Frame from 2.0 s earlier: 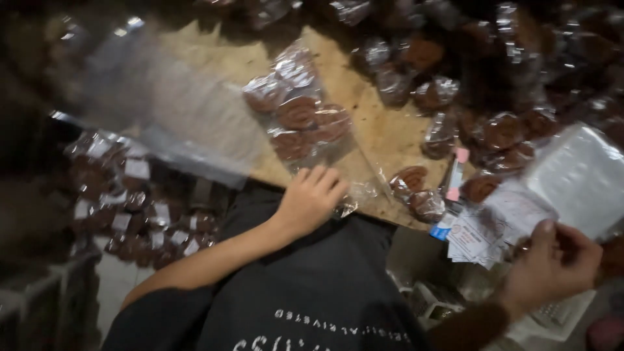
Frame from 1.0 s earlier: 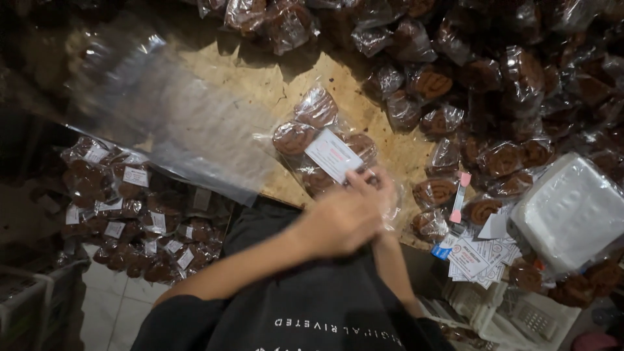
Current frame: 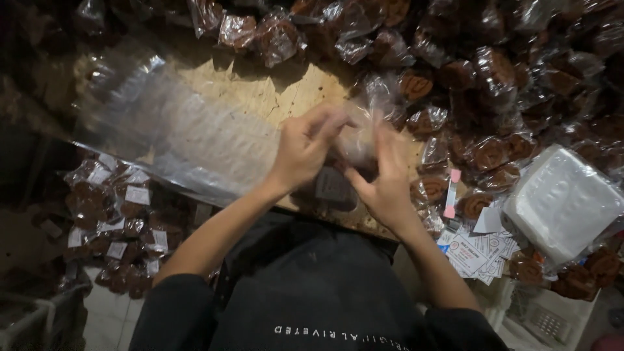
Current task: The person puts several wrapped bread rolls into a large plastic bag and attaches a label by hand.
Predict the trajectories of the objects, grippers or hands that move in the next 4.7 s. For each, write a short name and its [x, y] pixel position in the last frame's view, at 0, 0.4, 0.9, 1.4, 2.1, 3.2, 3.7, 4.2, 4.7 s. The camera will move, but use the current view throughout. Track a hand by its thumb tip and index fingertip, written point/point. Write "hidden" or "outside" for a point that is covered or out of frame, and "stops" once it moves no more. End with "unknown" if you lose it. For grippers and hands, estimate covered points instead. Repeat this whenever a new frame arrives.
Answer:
clear plastic bag filled with rolls: [336, 171] [328, 183] [360, 171] [343, 168] [331, 180] [339, 187] [227, 240] hidden hidden
white printed paper label: [335, 187] [329, 197] [333, 189] [337, 181] [333, 174] [356, 186] [240, 250] hidden hidden
pink and grey stapler: [452, 193] [452, 193] [452, 193] [452, 193] [449, 180] [372, 127] [368, 146] [410, 159] [410, 159]
left hand: [347, 118]/[358, 127] [353, 135]/[361, 131] [369, 154]/[375, 129] [354, 158]/[354, 148] [336, 148]/[335, 139] [349, 159]/[339, 147] [249, 243]/[275, 192] [268, 125]/[267, 141] [281, 147]/[276, 146]
right hand: [341, 164]/[373, 118] [342, 186]/[343, 182] [386, 148]/[378, 166] [369, 145]/[363, 160] [448, 184]/[463, 181] [385, 119]/[358, 142] [370, 138]/[373, 149] [497, 20]/[546, 11] [371, 151]/[375, 135]

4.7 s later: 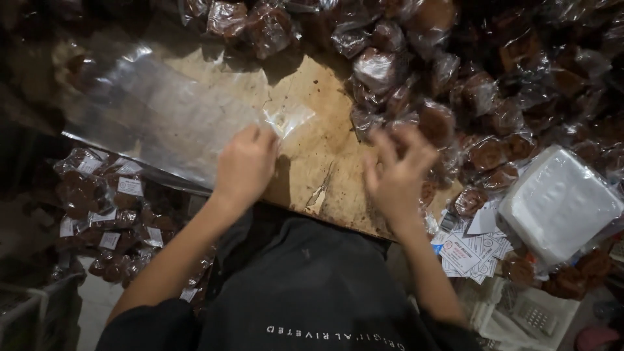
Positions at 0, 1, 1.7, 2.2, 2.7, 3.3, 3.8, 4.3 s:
large clear plastic bag: [229, 122] [229, 131] [234, 122] [249, 145] [257, 135] [260, 138] [262, 137] [272, 147]
wrapped chocolate bread roll: hidden [328, 159] [321, 171] [308, 169] [303, 170] [290, 161] [279, 150] [275, 155]
wrapped chocolate bread roll: hidden [369, 120] [369, 120] [369, 120] [369, 120] [359, 130] [340, 119] [315, 146]
wrapped chocolate bread roll: hidden [383, 58] [383, 58] [383, 58] [383, 58] [383, 58] [348, 69] [328, 75]
left hand: [276, 146]/[271, 146] [290, 151]/[283, 152] [288, 170]/[278, 158] [301, 188]/[303, 181] [302, 192]/[309, 165] [304, 173]/[298, 152] [296, 166]/[292, 137] [323, 172]/[326, 138]
right hand: [368, 151]/[373, 136] [366, 151]/[376, 141] [312, 178]/[327, 141] [311, 158]/[316, 140] [307, 168]/[301, 150] [323, 142]/[352, 123] [324, 130]/[346, 101] [324, 159]/[330, 132]

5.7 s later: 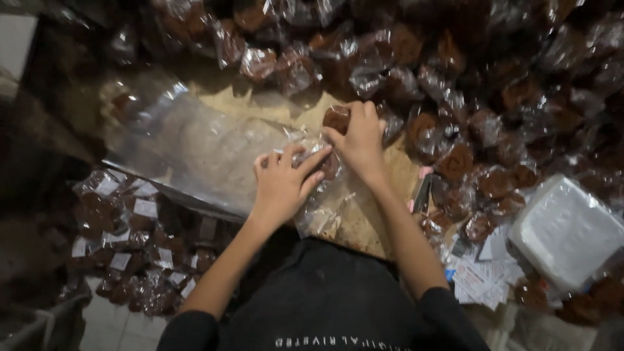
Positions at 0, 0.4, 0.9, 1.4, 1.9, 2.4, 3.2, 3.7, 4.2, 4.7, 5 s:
large clear plastic bag: [297, 166] [310, 161] [320, 153] [319, 155] [313, 155] [314, 173] [328, 191] [333, 186] [328, 186] [332, 186] [328, 191]
wrapped chocolate bread roll: hidden hidden [307, 154] [304, 161] [302, 163] [280, 151] [289, 165] hidden hidden hidden hidden
wrapped chocolate bread roll: [327, 164] [334, 159] [337, 143] [333, 148] [329, 142] [308, 122] [314, 143] [319, 138] [318, 139] [319, 142] [324, 152]
wrapped chocolate bread roll: [338, 119] [367, 131] [368, 227] [339, 193] [333, 185] [318, 154] [324, 188] [321, 185] [316, 172] [318, 184] [337, 200]
left hand: [322, 175]/[327, 151] [328, 163]/[335, 140] [318, 204]/[315, 177] [323, 203]/[327, 196] [327, 214]/[306, 200] [350, 257]/[343, 263] [286, 189]/[295, 134] [321, 146]/[320, 120] [316, 131]/[324, 120] [312, 151]/[307, 129] [331, 160]/[330, 134]
right hand: [323, 136]/[345, 111] [350, 143]/[389, 115] [355, 249]/[351, 221] [349, 183]/[347, 185] [336, 193]/[358, 166] [321, 180]/[301, 142] [319, 210]/[330, 167] [315, 205]/[325, 157] [313, 215]/[304, 178] [307, 205]/[313, 165] [322, 214]/[345, 174]

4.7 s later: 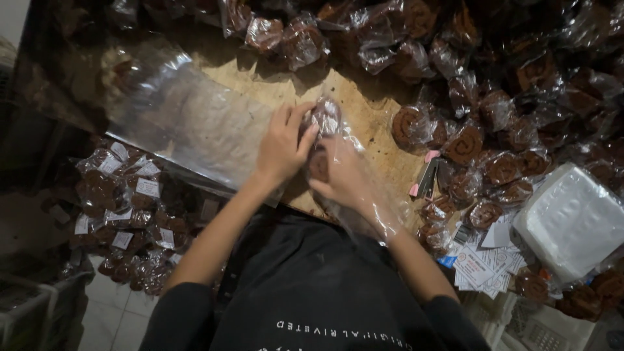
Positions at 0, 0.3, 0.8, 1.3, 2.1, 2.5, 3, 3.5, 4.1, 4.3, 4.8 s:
large clear plastic bag: [336, 166] [333, 170] [338, 159] [353, 172] [341, 163] [314, 129] [311, 132] [313, 141] stops
wrapped chocolate bread roll: hidden hidden hidden hidden [294, 129] [277, 94] [278, 96] [277, 100] stops
wrapped chocolate bread roll: [325, 119] [330, 129] [329, 120] [335, 127] [325, 114] [312, 80] [313, 81] [313, 83] stops
wrapped chocolate bread roll: [322, 164] [341, 180] [343, 159] [354, 163] [329, 152] [306, 119] [308, 122] stops
wrapped chocolate bread roll: [412, 127] [412, 127] [412, 127] [412, 127] [412, 127] [398, 148] [377, 150] [378, 244] [389, 212] [346, 203] [307, 167]
left hand: [317, 128]/[314, 105] [337, 138]/[337, 111] [344, 162]/[350, 131] [355, 184]/[359, 136] [333, 168]/[350, 127] [352, 193]/[342, 169] [360, 194]/[336, 181] [335, 198]/[337, 193] [337, 199]/[338, 196] [335, 209]/[339, 203] [312, 209]/[299, 198]
right hand: [310, 185]/[318, 144] [325, 194]/[351, 154] [336, 170]/[356, 141] [354, 201]/[361, 178] [416, 142]/[412, 127] [364, 157]/[395, 138] [363, 161]/[376, 146] [377, 256]/[358, 230] [382, 222]/[377, 201] [352, 192]/[340, 193] [312, 193]/[303, 163]

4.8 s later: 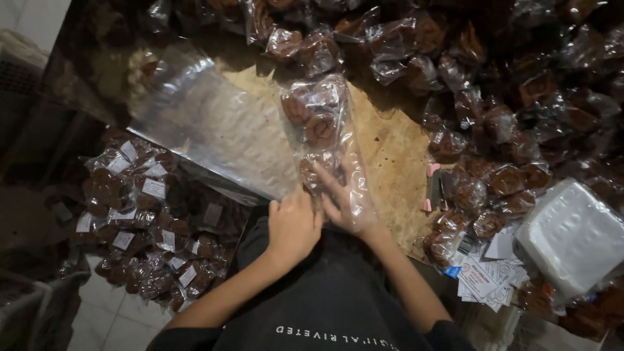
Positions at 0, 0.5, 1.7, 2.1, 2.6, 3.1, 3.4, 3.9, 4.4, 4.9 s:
large clear plastic bag: [324, 146] [322, 154] [337, 152] [335, 145] [332, 146] [336, 145] [338, 148] [342, 149] stops
wrapped chocolate bread roll: [294, 107] hidden hidden [299, 117] [299, 121] [299, 124] [303, 121] stops
wrapped chocolate bread roll: [321, 130] [327, 137] [336, 137] [335, 130] [334, 134] [335, 135] [337, 135] stops
wrapped chocolate bread roll: [318, 170] [331, 176] [334, 164] [333, 164] [331, 166] [333, 167] stops
wrapped chocolate bread roll: hidden hidden [420, 77] [400, 143] [386, 210] [416, 198] [434, 212] [414, 203] [414, 207] [428, 300]
left hand: [320, 211]/[308, 200] [326, 155]/[334, 128] [337, 175]/[343, 130] [380, 216]/[372, 151] [385, 204]/[400, 181] [378, 209]/[384, 166] [358, 217]/[379, 180] [376, 229]/[371, 208] [373, 219]/[366, 213] [381, 210]/[389, 182]
right hand: [321, 196]/[314, 165] [327, 191]/[342, 168] [397, 93]/[412, 80] [384, 143]/[416, 120] [372, 212]/[376, 189] [400, 203]/[423, 176] [442, 228]/[445, 189] [402, 212]/[420, 185] [400, 216]/[430, 190] [438, 307]/[410, 291]

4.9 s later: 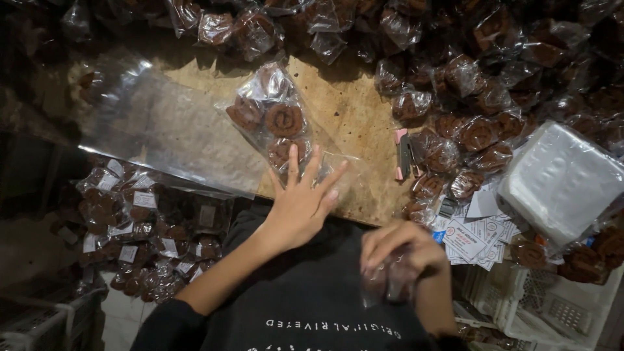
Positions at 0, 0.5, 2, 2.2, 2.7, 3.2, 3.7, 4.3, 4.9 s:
large clear plastic bag: [290, 137] [296, 141] [305, 140] [308, 147] [311, 154] [315, 151] [294, 132] [303, 136] [320, 151]
wrapped chocolate bread roll: [246, 113] [250, 125] [253, 129] [261, 132] [262, 128] [268, 130] [257, 123] [260, 123] [269, 134]
wrapped chocolate bread roll: [272, 82] [270, 90] [269, 94] [281, 98] [291, 101] [297, 102] [283, 92] [280, 88] [293, 102]
wrapped chocolate bread roll: [285, 120] [288, 124] [289, 126] [298, 133] [304, 137] [306, 138] [295, 129] [296, 124] [302, 133]
wrapped chocolate bread roll: [287, 154] [294, 158] [293, 161] [296, 167] hidden hidden hidden [301, 154] hidden
wrapped chocolate bread roll: [390, 275] [360, 180] [331, 144] [338, 142] [340, 161] [333, 148] [321, 139] [330, 132] [341, 139]
white printed paper label: hidden hidden hidden hidden hidden hidden [483, 203] [362, 174] [329, 141]
left hand: [337, 191]/[346, 161] [356, 188]/[373, 159] [374, 206]/[383, 185] [371, 220]/[383, 200] [315, 171]/[334, 149] [328, 173]/[344, 145] [313, 159]/[329, 129] [353, 188]/[355, 187] [327, 166]/[344, 146]
right hand: [401, 281]/[371, 269] [375, 171]/[369, 154] [363, 161]/[360, 165] [350, 161]/[348, 169] [340, 175]/[360, 165] [335, 214]/[333, 187] [483, 219]/[492, 216] [374, 187]/[379, 179] [339, 166]/[354, 151]

